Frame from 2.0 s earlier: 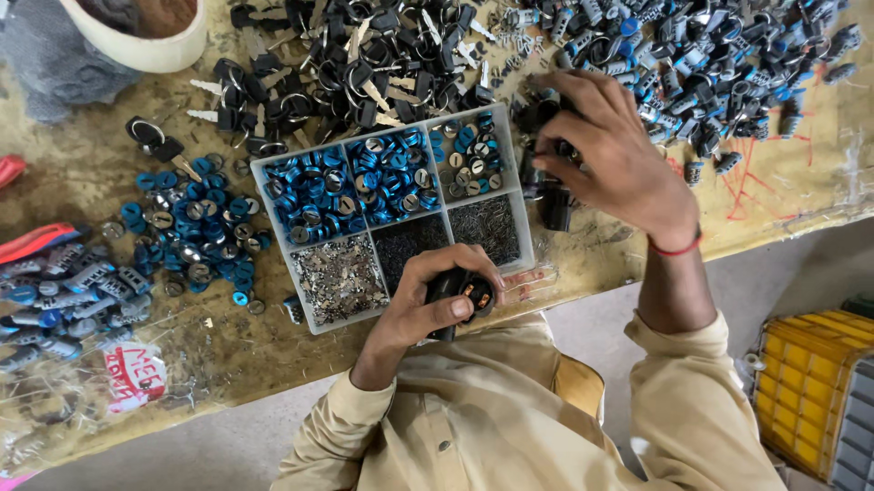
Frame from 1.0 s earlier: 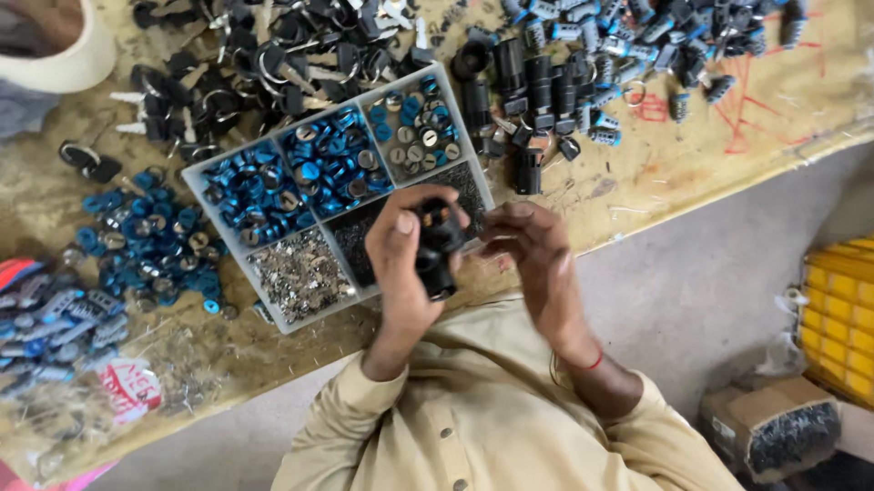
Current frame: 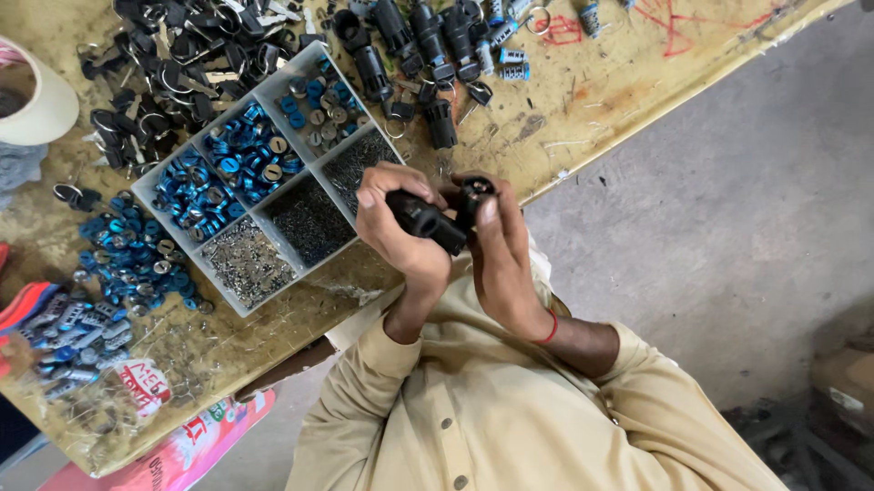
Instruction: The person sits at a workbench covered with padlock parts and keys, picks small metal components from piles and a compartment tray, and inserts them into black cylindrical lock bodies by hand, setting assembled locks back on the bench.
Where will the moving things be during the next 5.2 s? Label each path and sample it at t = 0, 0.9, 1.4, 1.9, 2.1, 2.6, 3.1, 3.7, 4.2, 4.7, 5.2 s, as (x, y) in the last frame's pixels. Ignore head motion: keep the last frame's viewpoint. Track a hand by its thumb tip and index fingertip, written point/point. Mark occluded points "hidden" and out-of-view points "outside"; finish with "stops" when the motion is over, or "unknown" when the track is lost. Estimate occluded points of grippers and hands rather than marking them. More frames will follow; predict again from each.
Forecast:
black cylindrical lock body: (472, 200) (586, 78) (599, 74) (517, 138) (438, 169) (398, 177) (374, 178) (375, 178) (382, 189) (397, 184) (397, 188)
black cylindrical lock body: (426, 222) (389, 213) (393, 216) (437, 211) (417, 205) hidden hidden hidden hidden hidden hidden
small black switch insert with copper contacts: hidden hidden hidden (526, 126) (443, 167) (413, 168) (388, 169) (387, 168) (394, 179) hidden hidden
left hand: (361, 195)/(417, 190) (361, 152)/(402, 185) (370, 157)/(407, 187) (472, 186)/(470, 130) (455, 193)/(422, 139) (412, 192)/(373, 165) (383, 197)/(338, 174) (386, 200)/(343, 176) (397, 211)/(351, 184) (407, 209)/(360, 181) (416, 216)/(375, 181)
right hand: (491, 207)/(466, 177) (575, 85)/(602, 61) (579, 85)/(603, 58) (548, 124)/(531, 107) (452, 175)/(445, 139) (421, 175)/(419, 153) (381, 162)/(369, 133) (397, 171)/(389, 148) (410, 180)/(392, 152) (420, 167)/(416, 151) (425, 170)/(417, 147)

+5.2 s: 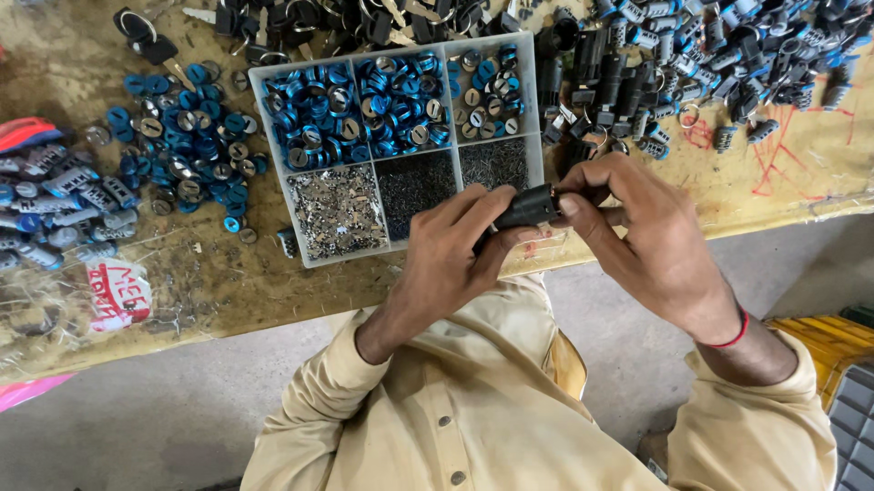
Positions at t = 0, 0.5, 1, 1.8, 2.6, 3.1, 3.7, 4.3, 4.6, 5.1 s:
black cylindrical lock body: (529, 207) (530, 216) (520, 217) (555, 218) (546, 233) (550, 234) (735, 197) (671, 181) (693, 184) (684, 180)
black cylindrical lock body: hidden hidden hidden hidden hidden (504, 274) (528, 256) stops
small black switch insert with copper contacts: hidden hidden hidden hidden hidden (564, 233) (748, 186) hidden hidden hidden
left hand: (526, 238)/(513, 191) (522, 245)/(511, 199) (513, 244)/(508, 199) (546, 243)/(543, 199) (539, 256)/(552, 220) (543, 253)/(557, 216) (576, 241)/(591, 225) (575, 246)/(586, 235) stops
right hand: (570, 205)/(576, 182) (565, 227)/(569, 202) (555, 229)/(564, 201) (595, 218)/(601, 201) (589, 237)/(595, 216) (596, 245)/(610, 209) (692, 189)/(743, 170) (670, 189)/(703, 166) (679, 191)/(716, 164) (671, 191)/(704, 167)

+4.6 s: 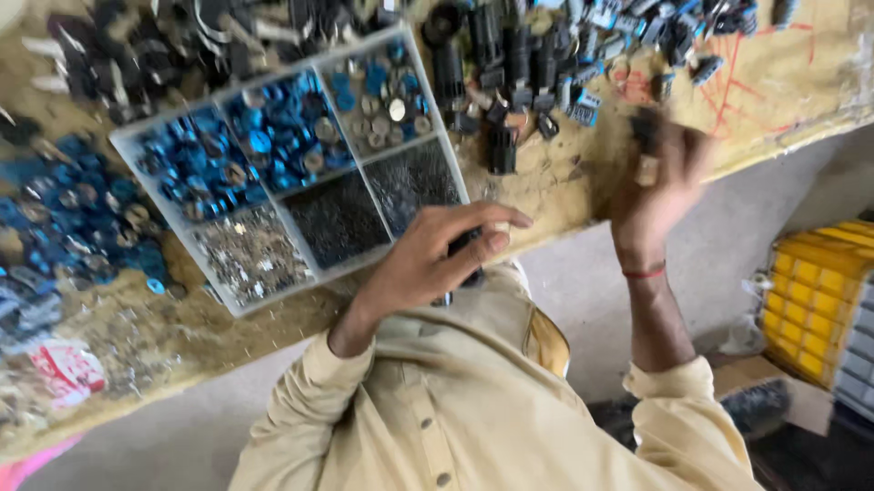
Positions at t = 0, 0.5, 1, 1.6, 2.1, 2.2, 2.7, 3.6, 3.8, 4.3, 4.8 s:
black cylindrical lock body: (645, 131) (635, 129) (644, 130) (634, 129) (654, 121) (647, 128) (633, 125) (631, 129) (643, 130) (647, 154) (653, 139)
right hand: (633, 141)/(664, 106) (625, 142)/(653, 111) (634, 141)/(664, 108) (642, 144)/(670, 108) (649, 144)/(679, 105) (646, 140)/(676, 100) (629, 143)/(651, 107) (627, 144)/(649, 113) (638, 146)/(663, 120) (632, 171)/(645, 144) (645, 148)/(683, 133)

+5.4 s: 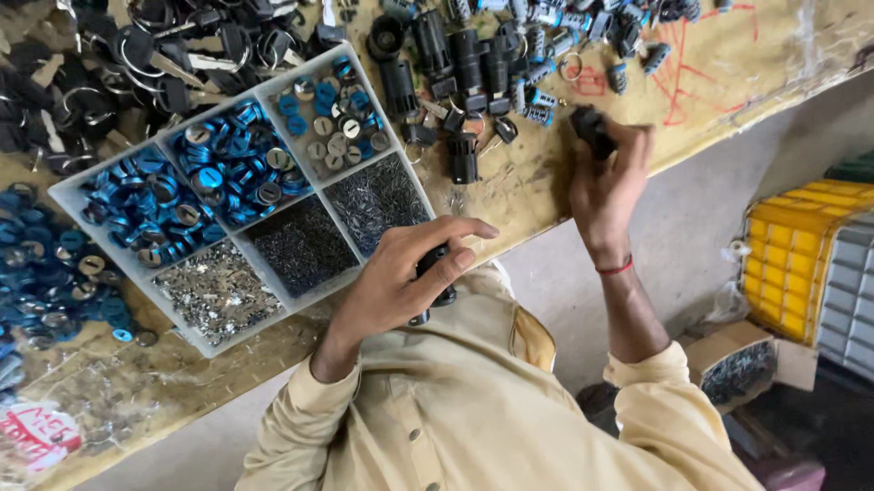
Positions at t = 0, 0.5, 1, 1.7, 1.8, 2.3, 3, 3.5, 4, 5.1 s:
black cylindrical lock body: (593, 131) (600, 132) (596, 135) (513, 248) (500, 241) (493, 237) (500, 244) (497, 235) (516, 241) (501, 216)
black cylindrical lock body: (433, 271) (432, 269) (434, 269) (465, 278) (453, 270) hidden hidden hidden hidden (501, 246)
small black switch insert with copper contacts: hidden hidden hidden (515, 245) (500, 239) hidden hidden (562, 168) (596, 94) (606, 85)
left hand: (471, 253)/(485, 231) (472, 250)/(486, 229) (474, 249)/(489, 225) (522, 287)/(523, 210) (514, 275)/(509, 208) (497, 259)/(487, 208) (506, 263)/(496, 211) (505, 259)/(498, 208) (518, 262)/(512, 211) (527, 211)/(532, 169)
right hand: (590, 142)/(616, 125) (595, 140)/(617, 122) (589, 143)/(613, 131) (530, 256)/(545, 199) (520, 249)/(543, 201) (524, 235)/(509, 217) (525, 259)/(537, 241) (598, 159)/(613, 165) (613, 108)/(617, 115) (607, 100)/(622, 79)

